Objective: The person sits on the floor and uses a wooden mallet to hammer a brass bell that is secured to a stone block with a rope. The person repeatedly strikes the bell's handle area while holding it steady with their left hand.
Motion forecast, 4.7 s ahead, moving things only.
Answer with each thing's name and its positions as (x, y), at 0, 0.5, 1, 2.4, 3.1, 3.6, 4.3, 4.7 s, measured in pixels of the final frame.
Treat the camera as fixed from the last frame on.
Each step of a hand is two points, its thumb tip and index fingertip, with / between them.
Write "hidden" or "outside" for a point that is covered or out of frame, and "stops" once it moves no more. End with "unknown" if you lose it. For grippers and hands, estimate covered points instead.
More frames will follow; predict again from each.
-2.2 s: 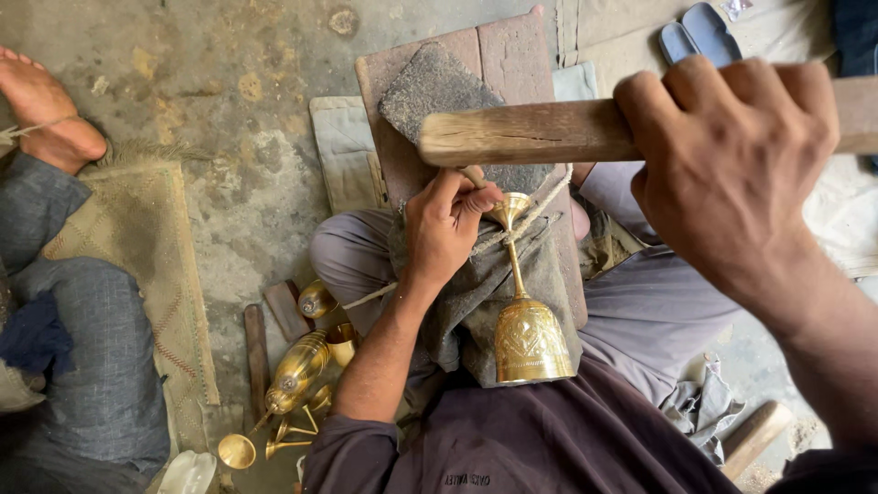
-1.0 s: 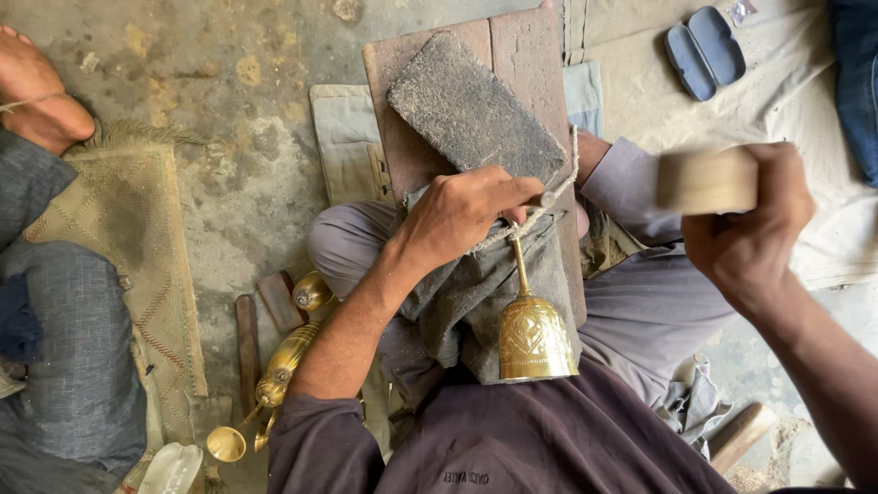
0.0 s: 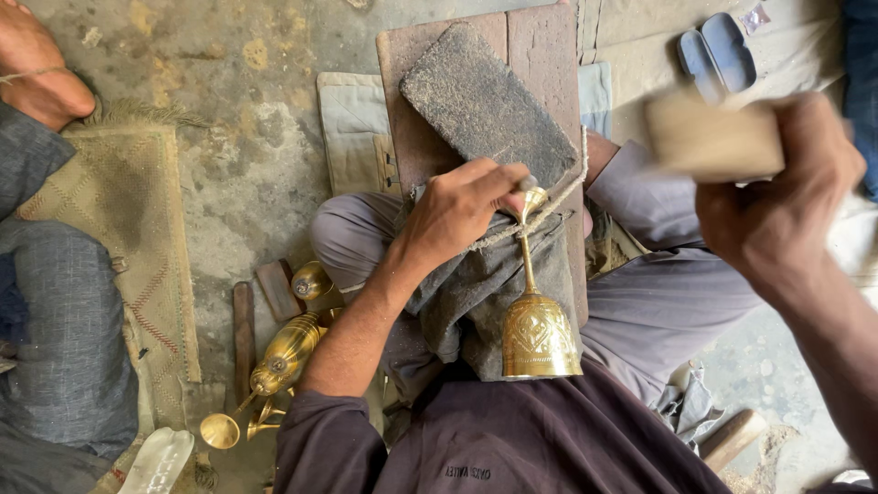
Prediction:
wooden mallet stick: (727, 140) (657, 136) (531, 333) (685, 228) (638, 267) (696, 243) (699, 143) (650, 136)
small wooden-handled chisel: (524, 188) (476, 185) (448, 175) (581, 178) (580, 207) (569, 165) (542, 165) (502, 169)
left hand: (520, 187)/(538, 168) (499, 188)/(488, 183) (470, 171)/(460, 171) (564, 199)/(573, 167) (566, 195)/(576, 202) (563, 198)/(572, 155) (544, 190)/(543, 154) (523, 183)/(504, 178)
right hand: (724, 133)/(730, 129) (640, 127)/(659, 130) (557, 389)/(585, 335) (672, 276)/(719, 241) (628, 290)/(673, 260) (676, 282)/(731, 239) (718, 197)/(751, 154) (689, 140)/(681, 94)

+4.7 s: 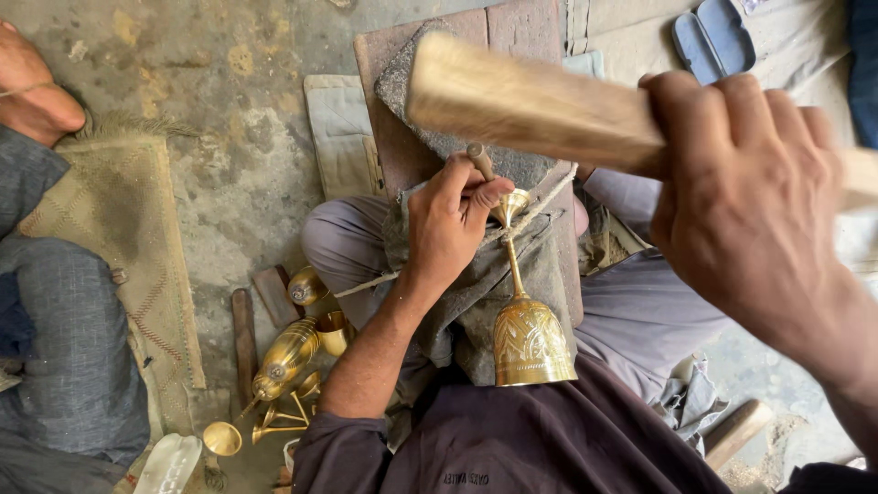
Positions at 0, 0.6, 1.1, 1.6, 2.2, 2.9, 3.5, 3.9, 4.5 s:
wooden mallet stick: (631, 130) (729, 142) (690, 223) (747, 212) (664, 114) (640, 94) (778, 156) (616, 303) (636, 319)
small wooden-handled chisel: (486, 169) (547, 171) (552, 192) (550, 182) (498, 175) (490, 173) (528, 197) (439, 182) (464, 161)
left hand: (507, 182)/(489, 178) (527, 177)/(550, 160) (537, 190)/(561, 181) (529, 183)/(562, 166) (505, 183)/(502, 167) (504, 182)/(498, 169) (512, 201)/(524, 185) (459, 188)/(450, 184) (482, 175)/(468, 153)
right hand: (672, 133)/(661, 86) (729, 210)/(743, 148) (712, 239)/(720, 201) (746, 222)/(757, 185) (709, 131)/(701, 111) (711, 143)/(692, 105) (740, 188)/(734, 178) (587, 400)/(609, 323) (601, 386)/(607, 356)

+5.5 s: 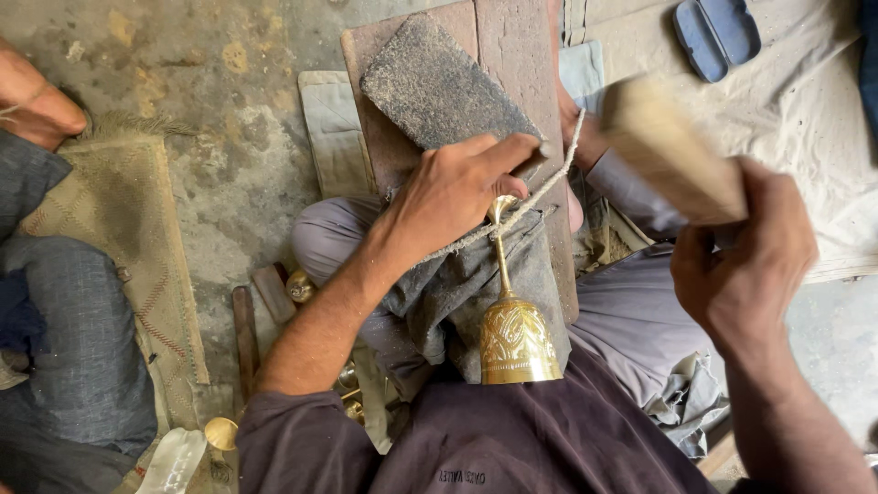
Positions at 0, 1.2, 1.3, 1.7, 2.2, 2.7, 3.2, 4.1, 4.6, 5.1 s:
wooden mallet stick: (686, 165) (757, 174) (690, 215) (709, 141) (611, 40) (641, 158) (595, 293) (651, 183) (678, 161) (674, 131)
small wooden-handled chisel: (530, 163) (552, 178) (551, 188) (454, 172) (455, 166) (463, 189) (413, 188) (474, 184) stops
left hand: (525, 182)/(534, 148) (533, 184)/(560, 164) (536, 179)/(557, 176) (479, 177)/(464, 169) (478, 173)/(461, 169) (479, 175)/(469, 174) (439, 194)/(415, 171) (498, 182)/(479, 161) (500, 181)/(482, 159) (502, 180)/(489, 158)
right hand: (698, 206)/(727, 178) (704, 221)/(729, 200) (709, 235)/(728, 211) (739, 169)/(757, 118) (671, 71)/(654, 33) (635, 164)/(647, 142) (571, 363)/(577, 313) (698, 227)/(716, 146) (725, 167)/(707, 112) (747, 160)/(731, 113)

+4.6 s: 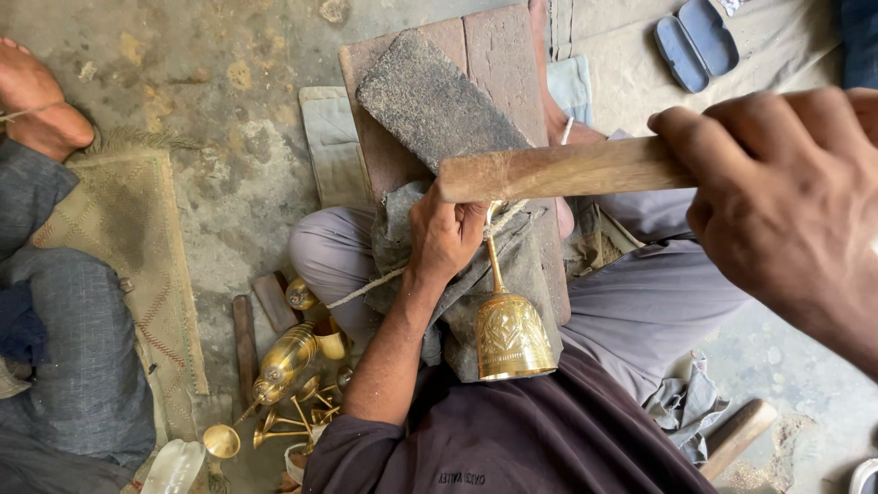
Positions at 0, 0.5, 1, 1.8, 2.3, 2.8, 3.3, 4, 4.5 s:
wooden mallet stick: (652, 162) (649, 136) (665, 144) (660, 165) (654, 147) (610, 143) (614, 152) (598, 135) (587, 169)
right hand: (695, 167)/(674, 117) (717, 161)/(698, 118) (703, 148)/(693, 116) (709, 164)/(699, 136) (715, 186)/(703, 108) (680, 170)/(642, 92) (681, 146)/(627, 94) (664, 152)/(636, 98) (655, 179)/(596, 119)

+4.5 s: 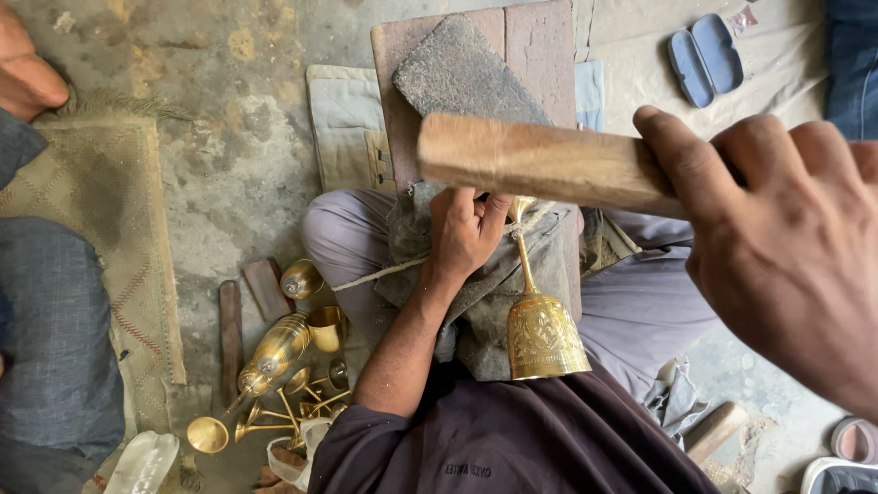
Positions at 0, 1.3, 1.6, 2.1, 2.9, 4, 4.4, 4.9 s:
wooden mallet stick: (638, 174) (646, 142) (647, 134) (645, 127) (629, 120) (669, 165) (611, 293) (613, 292)
small wooden-handled chisel: (483, 196) (485, 183) (485, 178) (482, 184) (479, 192) (478, 186) (407, 254) (388, 280)
left hand: (514, 176)/(507, 164) (506, 174)/(493, 157) (504, 172)/(496, 166) (502, 174)/(495, 166) (502, 169)/(494, 158) (501, 171)/(498, 156) (423, 251)/(412, 240) (402, 277)/(387, 264)
right hand: (708, 189)/(655, 125) (711, 148)/(670, 76) (700, 144)/(679, 80) (705, 115)/(658, 66) (692, 115)/(657, 75) (708, 178)/(694, 147) (572, 376)/(598, 317) (579, 344)/(573, 303)

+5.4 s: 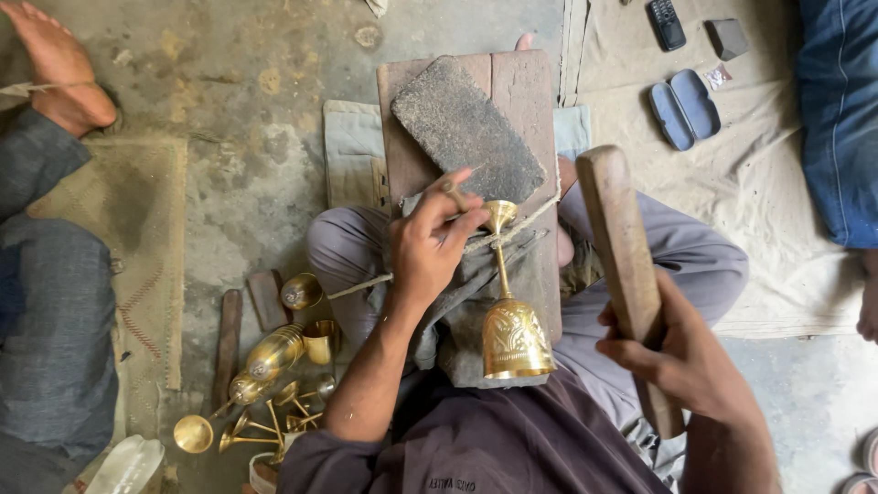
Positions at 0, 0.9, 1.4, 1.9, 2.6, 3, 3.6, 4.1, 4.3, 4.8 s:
wooden mallet stick: (631, 281) (623, 156) (634, 135) (627, 165) (623, 191) (626, 188) (654, 158) (637, 149) (639, 139) (647, 144)
small wooden-handled chisel: (462, 202) (480, 206) (484, 195) (485, 198) (482, 205) (483, 207) (470, 194) (485, 192) stops
left hand: (479, 214)/(464, 179) (500, 204)/(488, 199) (503, 202)/(494, 187) (503, 204)/(492, 195) (502, 206)/(497, 193) (503, 209)/(493, 210) (491, 201)/(476, 184) (504, 201)/(487, 182) (504, 201)/(489, 182) (507, 199)/(493, 186)
right hand: (603, 350)/(615, 278) (671, 171)/(668, 129) (667, 167)/(666, 130) (661, 172)/(665, 132) (663, 195)/(664, 166) (672, 197)/(667, 166) (699, 222)/(698, 129) (701, 173)/(687, 95) (712, 166)/(698, 91) (700, 150)/(688, 92)

